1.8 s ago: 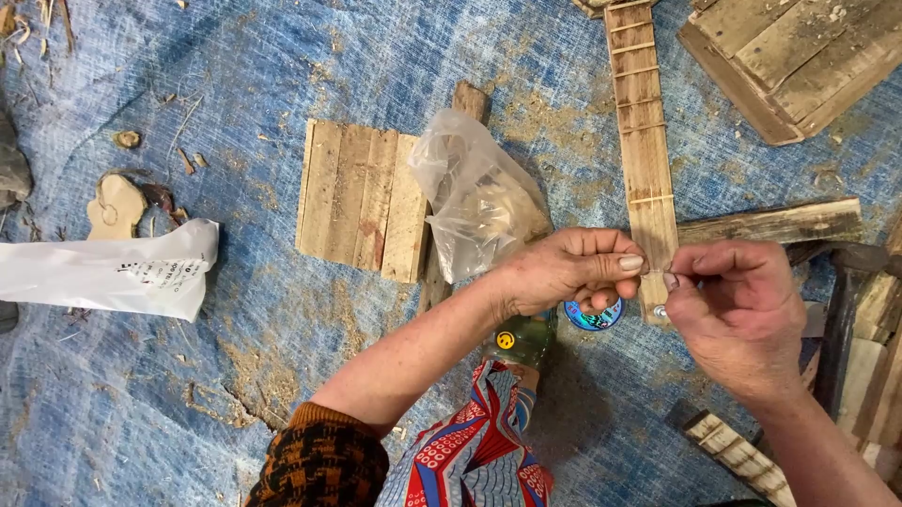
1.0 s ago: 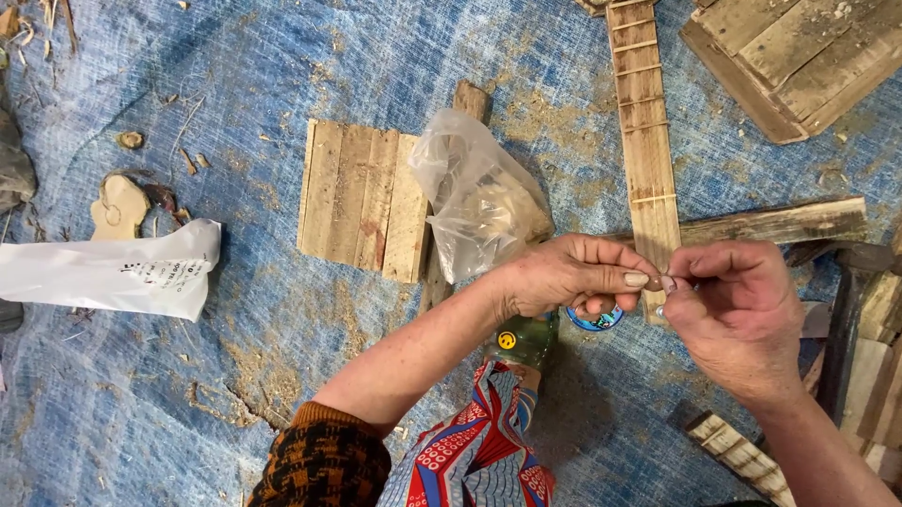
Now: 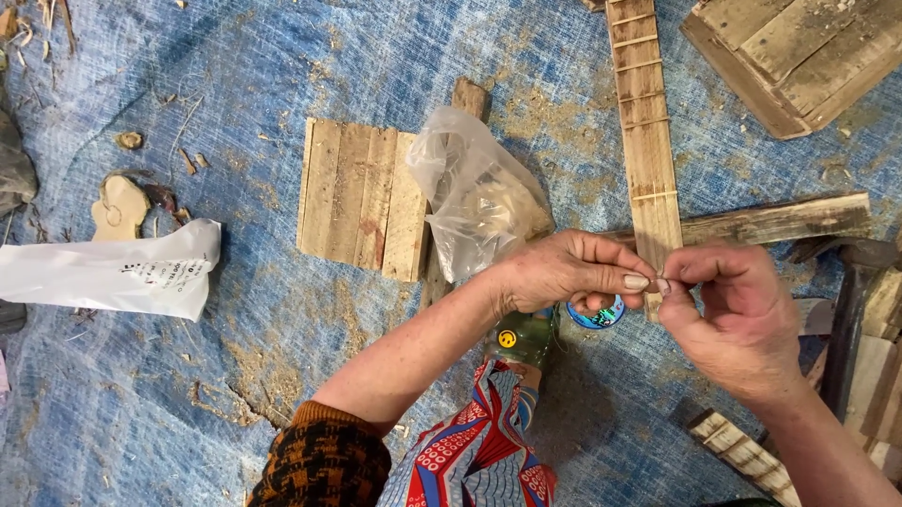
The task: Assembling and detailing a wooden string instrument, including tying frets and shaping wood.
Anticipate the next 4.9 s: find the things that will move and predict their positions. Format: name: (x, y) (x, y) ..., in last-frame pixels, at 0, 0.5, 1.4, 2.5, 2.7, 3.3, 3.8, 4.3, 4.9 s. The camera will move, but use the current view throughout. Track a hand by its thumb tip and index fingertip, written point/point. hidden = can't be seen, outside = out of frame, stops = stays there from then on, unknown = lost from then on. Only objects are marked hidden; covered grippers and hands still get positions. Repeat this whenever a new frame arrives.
thin clear fishing line: (658, 280) (653, 272) (666, 265) (666, 271) (664, 272) (668, 270) (658, 245) (656, 234) (652, 228)
left hand: (632, 285)/(646, 283) (634, 283)/(643, 276) (640, 273)/(652, 270) (635, 282)/(653, 274) (633, 280)/(652, 275) (639, 279)/(655, 276) (623, 224)/(642, 193) (620, 229)/(640, 199) (619, 223)/(646, 209)
right hand: (669, 306)/(698, 270) (663, 296)/(689, 262) (689, 272)/(716, 258) (679, 288)/(713, 272) (675, 293)/(713, 274) (694, 289)/(709, 266) (698, 286)/(696, 261) (682, 266)/(683, 230) (675, 259)/(671, 234)

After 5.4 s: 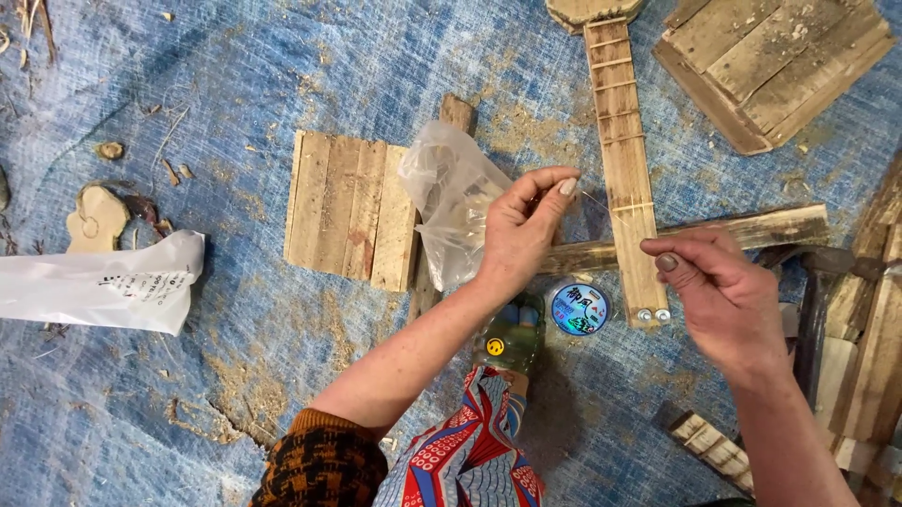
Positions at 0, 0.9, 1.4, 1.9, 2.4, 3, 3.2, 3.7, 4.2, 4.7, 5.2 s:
thin clear fishing line: (606, 210) (645, 280) (629, 273) (627, 262) (631, 258) (625, 257) (625, 257) (637, 286) (628, 270) (638, 269) (636, 272)
left hand: (568, 193)/(575, 173) (649, 285)/(672, 236) (617, 257)/(624, 242) (587, 237)/(585, 232) (614, 257)/(621, 247) (607, 248)/(619, 248) (603, 243)/(618, 249) (621, 289)/(620, 300) (620, 278)/(618, 287) (620, 268)/(630, 266) (624, 274)/(629, 274)
right hand: (660, 265)/(649, 245) (666, 300)/(649, 287) (656, 303)/(634, 289) (689, 298)/(670, 301) (641, 283)/(641, 258) (638, 284)/(635, 268) (644, 284)/(634, 273) (651, 283)/(638, 278) (645, 279)/(640, 261) (651, 280)/(654, 263) (647, 282)/(649, 271)

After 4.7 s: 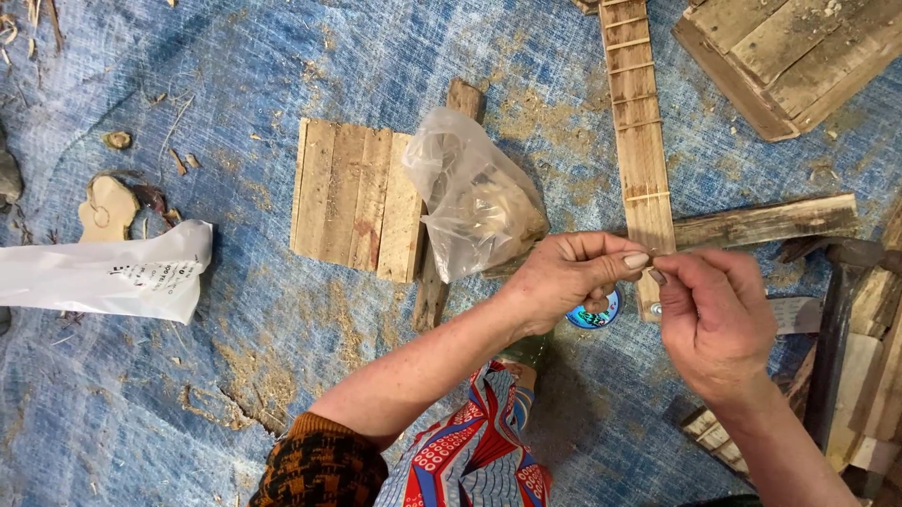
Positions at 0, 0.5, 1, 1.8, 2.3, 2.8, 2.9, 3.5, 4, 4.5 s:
thin clear fishing line: (651, 262) (648, 266) (649, 272) (643, 278) (647, 284) (648, 287) (648, 287) (647, 291) (636, 294) (638, 296)
left hand: (632, 261)/(642, 259) (636, 268)/(641, 268) (629, 284)/(632, 281) (617, 292)/(624, 286) (613, 286)/(636, 285) (620, 297)/(639, 292) (621, 302)/(637, 294) (633, 309)/(639, 298) (617, 307)/(619, 301) (619, 308)/(620, 302)
right hand: (665, 274)/(668, 256) (661, 276)/(663, 265) (670, 288)/(655, 242) (660, 297)/(655, 265) (658, 305)/(671, 272) (657, 309)/(684, 278) (659, 307)/(685, 275) (661, 306)/(692, 276) (651, 312)/(658, 275) (656, 313)/(664, 283)

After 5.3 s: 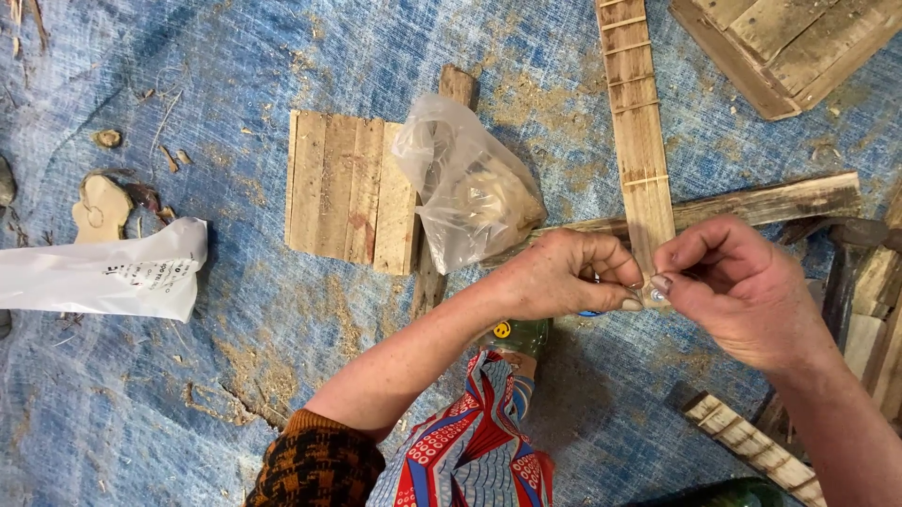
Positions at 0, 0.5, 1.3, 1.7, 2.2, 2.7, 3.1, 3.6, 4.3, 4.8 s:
thin clear fishing line: (647, 286) (655, 269) (649, 261) (645, 262) (651, 264) (648, 265) (648, 266) (642, 264) (653, 270) (657, 263)
left hand: (624, 311)/(631, 291) (631, 281)/(642, 279) (621, 269)/(636, 266) (618, 269)/(632, 266) (627, 275)/(634, 269) (624, 273)/(633, 270) (629, 282)/(633, 273) (622, 275)/(624, 268) (634, 281)/(637, 275) (633, 273)/(648, 267)
right hand: (670, 292)/(679, 263) (673, 280)/(686, 248) (668, 277)/(658, 247) (665, 281)/(653, 259) (670, 282)/(676, 254) (667, 286)/(667, 257) (665, 283)/(669, 258) (663, 283)/(664, 253) (665, 274)/(679, 258) (662, 288)/(680, 294)

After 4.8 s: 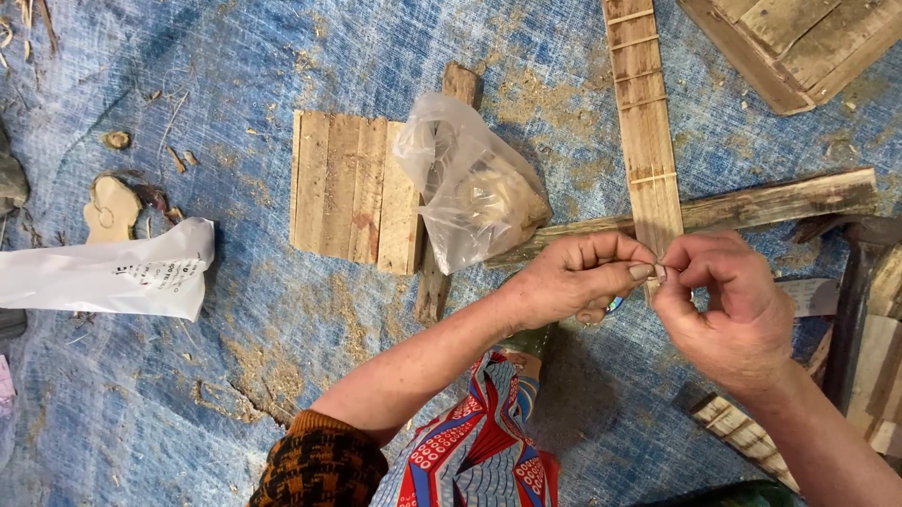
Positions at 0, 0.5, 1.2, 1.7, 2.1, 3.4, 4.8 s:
thin clear fishing line: (658, 266) (663, 262) (660, 249) (685, 247) (682, 250) (627, 242) (617, 98)
left hand: (634, 277)/(649, 271) (634, 272)/(652, 254) (627, 255)/(636, 254) (633, 267)/(638, 265) (626, 269)/(623, 271) (633, 222)/(644, 209) (614, 84)/(611, 90)
right hand: (664, 292)/(682, 297) (681, 285)/(715, 265) (692, 271)/(716, 262) (738, 249)/(782, 239) (739, 254)/(784, 251) (612, 256)/(616, 206) (615, 109)/(614, 113)

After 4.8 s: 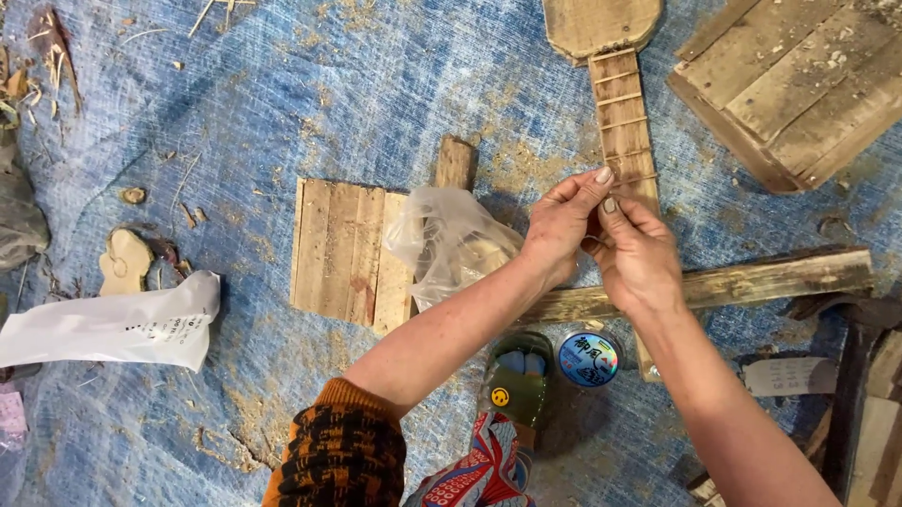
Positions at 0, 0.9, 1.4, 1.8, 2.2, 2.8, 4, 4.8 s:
thin clear fishing line: (610, 189) (597, 155) (594, 150) (587, 153) (581, 162) (585, 168) (579, 171) (578, 176)
left hand: (608, 174)/(606, 176) (594, 140)/(593, 147) (581, 152)/(586, 158) (572, 200)/(574, 206) (562, 219)/(567, 225) (561, 230)/(565, 238) (558, 235)/(562, 243) (557, 236)/(561, 246)
right hand: (608, 201)/(607, 204) (595, 165)/(590, 170) (616, 131)/(611, 139) (611, 94)/(605, 99) (608, 93)/(600, 93) (614, 92)/(614, 88) (597, 100)/(594, 99) (610, 103)/(607, 99)

